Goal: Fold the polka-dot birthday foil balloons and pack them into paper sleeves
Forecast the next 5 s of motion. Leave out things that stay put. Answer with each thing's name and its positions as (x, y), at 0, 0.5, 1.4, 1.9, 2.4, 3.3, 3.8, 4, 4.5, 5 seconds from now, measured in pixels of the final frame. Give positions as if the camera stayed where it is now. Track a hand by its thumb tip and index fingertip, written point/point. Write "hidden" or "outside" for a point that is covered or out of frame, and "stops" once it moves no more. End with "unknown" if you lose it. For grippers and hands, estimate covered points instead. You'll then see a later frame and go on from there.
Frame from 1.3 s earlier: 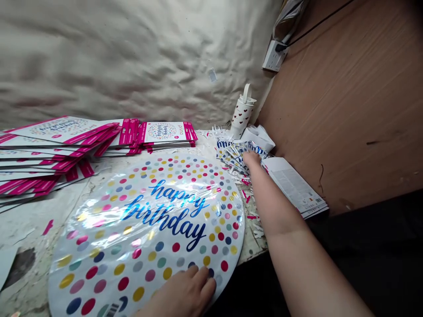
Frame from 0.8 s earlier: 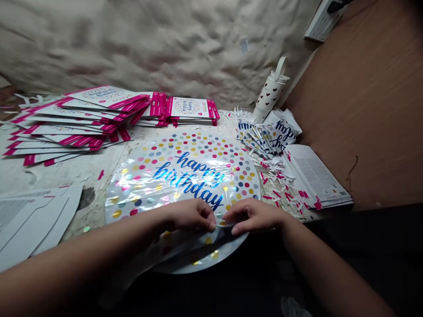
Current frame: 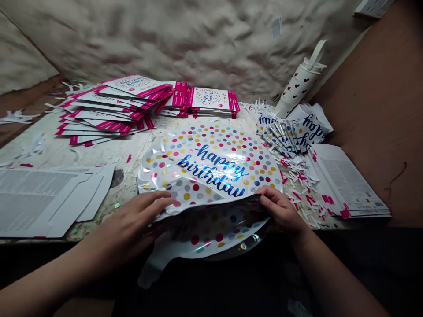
polka-dot birthday foil balloon: (210, 174) (211, 182) (202, 152) (206, 155) (199, 154) (179, 149) (198, 101) (204, 165) (211, 168) (203, 205)
right hand: (259, 201)/(257, 203) (274, 208)/(257, 195) (258, 146)/(263, 146) (258, 180)/(265, 166) (251, 153)/(265, 142) (162, 176)/(159, 173) (240, 127)/(233, 117) (223, 206)/(206, 201) (234, 210)/(220, 202) (213, 252)/(198, 258)

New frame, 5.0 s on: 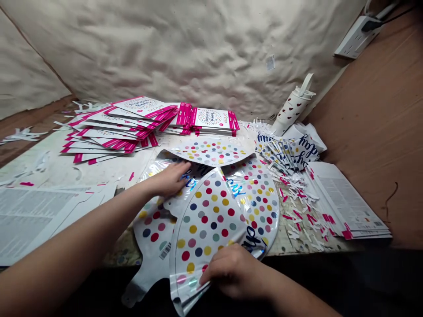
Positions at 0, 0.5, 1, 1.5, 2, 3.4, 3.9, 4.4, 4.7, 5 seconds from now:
polka-dot birthday foil balloon: (208, 229) (217, 196) (219, 191) (242, 175) (223, 187) (214, 220) (214, 201) (204, 196) (203, 196) (214, 205)
left hand: (188, 175)/(193, 160) (186, 159)/(185, 139) (179, 164)/(184, 150) (245, 208)/(251, 193) unknown
right hand: (217, 281)/(202, 289) (214, 235)/(220, 230) (233, 172)/(235, 175) (296, 166)/(297, 168) (213, 227)/(198, 213) (238, 226)/(228, 224) (246, 214)/(247, 226) (238, 197)/(239, 197) (235, 214)/(228, 208) (241, 237)/(237, 220)

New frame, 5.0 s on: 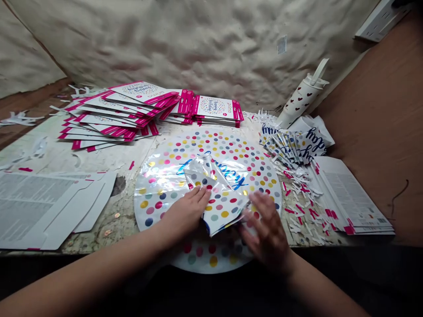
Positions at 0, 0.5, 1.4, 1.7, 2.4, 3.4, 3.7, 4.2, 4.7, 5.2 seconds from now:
polka-dot birthday foil balloon: (218, 195) (227, 221) (221, 189) (269, 154) (309, 139) (322, 145) stops
polka-dot birthday foil balloon: (185, 185) (185, 185) (185, 185) (185, 185) (185, 185) (208, 187) (208, 187) (209, 189) (213, 181) (211, 184)
left hand: (198, 210)/(211, 195) (203, 220)/(218, 215) (212, 179)/(205, 184) (214, 155)/(213, 147) (231, 265)/(238, 254) (242, 235)/(225, 226) (228, 229)/(224, 226) (128, 250)/(149, 236) (152, 235)/(162, 231) (123, 245)/(123, 201)
right hand: (243, 228)/(240, 212) (241, 221)/(231, 219) (208, 196)/(208, 174) (285, 171)/(282, 150) (296, 141)/(315, 134) (240, 225)/(237, 233) (237, 226)/(239, 227) (243, 231)/(243, 227) (219, 225)/(228, 224) (228, 226)/(226, 228)

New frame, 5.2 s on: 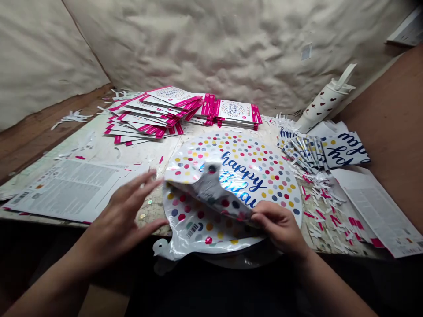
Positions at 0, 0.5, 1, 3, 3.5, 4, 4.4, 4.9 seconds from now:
polka-dot birthday foil balloon: (231, 180) (236, 176) (235, 174) (205, 154) (204, 152) (243, 140) (236, 174) (224, 170)
left hand: (159, 225)/(163, 186) (175, 205)/(185, 206) (179, 177)/(185, 180) unknown
right hand: (251, 218)/(249, 220) (279, 232)/(270, 214) (294, 191)/(287, 190) (196, 183)/(181, 163) (200, 162)/(195, 160) (242, 173)/(233, 167) (268, 196)/(266, 174) (257, 174)/(246, 158)

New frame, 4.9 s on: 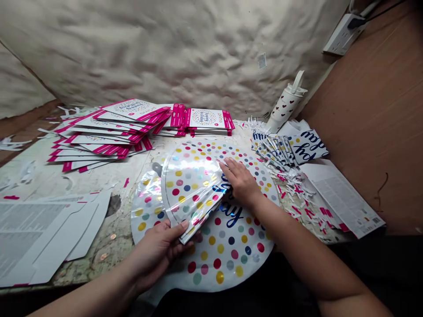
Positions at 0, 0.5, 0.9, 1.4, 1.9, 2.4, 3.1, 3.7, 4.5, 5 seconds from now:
polka-dot birthday foil balloon: (193, 189) (204, 201) (205, 198) (209, 208) (204, 197) (205, 194) (206, 195) (219, 231) (211, 191) (226, 219)
left hand: (193, 226)/(191, 219) (199, 235)/(198, 250) (185, 161)/(186, 147) (218, 181)/(229, 177) (197, 198)/(205, 181) (217, 244)/(212, 209) (211, 228)/(208, 203) (198, 240)/(215, 227) (201, 196)/(199, 201) (207, 237)/(216, 217)
right hand: (234, 183)/(221, 168) (227, 215)/(215, 212) (234, 213)/(220, 212) (235, 212)/(223, 212) (243, 191)/(245, 203) (234, 186)/(235, 185) (232, 217)/(224, 213) (236, 234)/(222, 235) (214, 194)/(217, 177) (232, 207)/(231, 173)

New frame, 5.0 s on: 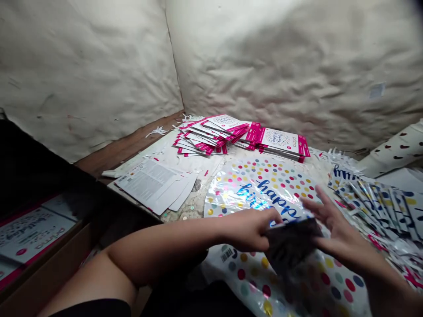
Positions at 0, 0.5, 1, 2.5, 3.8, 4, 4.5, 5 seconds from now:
polka-dot birthday foil balloon: (291, 244) (282, 237) (295, 234) (318, 223) hidden hidden hidden hidden
white and pink paper sleeve: (147, 183) (152, 184) (147, 192) (272, 234) (318, 212) (304, 259) (302, 274) (307, 284)
white paper sleeves with printed backs: (182, 192) (179, 191) (172, 201) (273, 249) stops
left hand: (270, 249)/(282, 235) (173, 186)/(167, 163) (162, 186)/(162, 174) (296, 227)/(293, 225) (304, 218)/(302, 200) (293, 218)/(290, 221) (294, 234)/(290, 241) (297, 241)/(291, 253)
right hand: (298, 235)/(303, 199) (294, 235)/(287, 233) (304, 233)/(293, 227) (326, 223)/(320, 222) (345, 225)/(340, 210) (336, 211)/(324, 211) (302, 228)/(291, 227) (301, 241)/(297, 247)

